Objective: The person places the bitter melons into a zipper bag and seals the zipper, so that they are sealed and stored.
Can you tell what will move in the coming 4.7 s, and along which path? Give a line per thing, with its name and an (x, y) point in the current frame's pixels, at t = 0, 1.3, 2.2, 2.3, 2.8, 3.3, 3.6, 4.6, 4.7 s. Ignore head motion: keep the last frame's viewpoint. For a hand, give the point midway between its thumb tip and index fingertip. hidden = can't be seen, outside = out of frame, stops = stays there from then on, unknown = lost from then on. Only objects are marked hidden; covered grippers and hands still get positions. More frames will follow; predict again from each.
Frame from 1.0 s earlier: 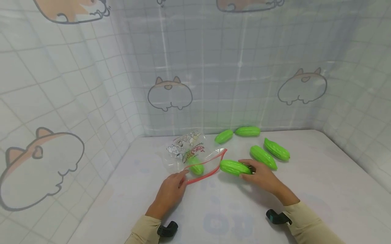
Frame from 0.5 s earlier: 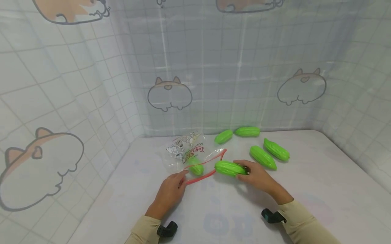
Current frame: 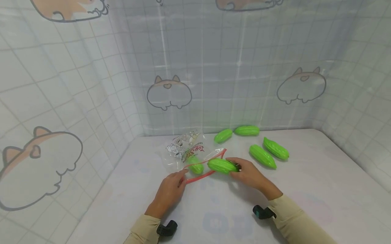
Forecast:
green bitter melon: (223, 165) (213, 166) (209, 163) (209, 163) (206, 163) (206, 163) (206, 163) stops
right hand: (221, 168) (208, 169) (207, 169) (206, 169) (205, 169) (206, 169) (207, 173) (199, 176) (199, 175)

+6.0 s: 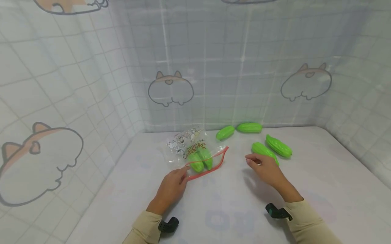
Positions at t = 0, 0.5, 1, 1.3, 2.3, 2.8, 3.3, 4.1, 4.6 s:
green bitter melon: (264, 152) (264, 152) (264, 152) (264, 154) (264, 153) (264, 153) (263, 153) (258, 154) (253, 155)
right hand: (239, 161) (262, 152) (270, 153) (268, 155) unknown

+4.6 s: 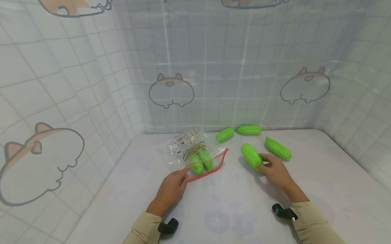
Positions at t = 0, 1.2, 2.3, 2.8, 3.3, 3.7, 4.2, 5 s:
green bitter melon: (252, 157) (237, 164) (235, 169) (229, 171) (226, 169) (225, 167) (221, 165) (217, 167)
right hand: (251, 161) (235, 168) (233, 172) (226, 174) (223, 171) (222, 169) (218, 169) (217, 169)

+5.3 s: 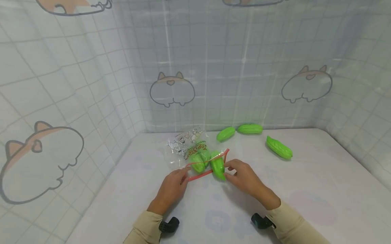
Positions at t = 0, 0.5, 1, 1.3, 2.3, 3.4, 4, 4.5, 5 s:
green bitter melon: (218, 166) (218, 165) (217, 161) (216, 160) (214, 157) (212, 153) stops
right hand: (216, 172) (212, 181) (212, 182) (211, 180) (209, 178) (207, 174) (206, 171) (211, 170) (224, 168)

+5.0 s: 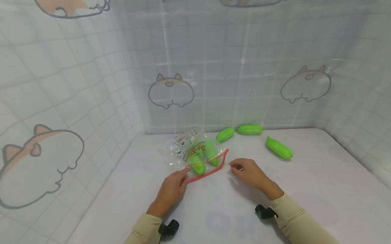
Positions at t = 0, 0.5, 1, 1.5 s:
right hand: (223, 169) (241, 160) (256, 154) (267, 149)

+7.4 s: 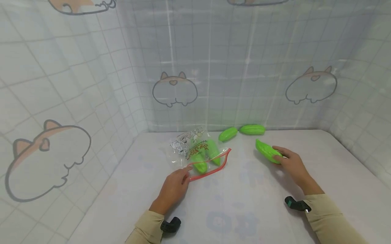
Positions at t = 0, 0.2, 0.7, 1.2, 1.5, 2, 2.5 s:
green bitter melon with pointed tip: (269, 152) (266, 152) (260, 153) (255, 156) (252, 158) (246, 163) (243, 166)
right hand: (267, 152) (264, 152) (259, 157) (253, 161) (250, 163) (245, 168) (241, 171)

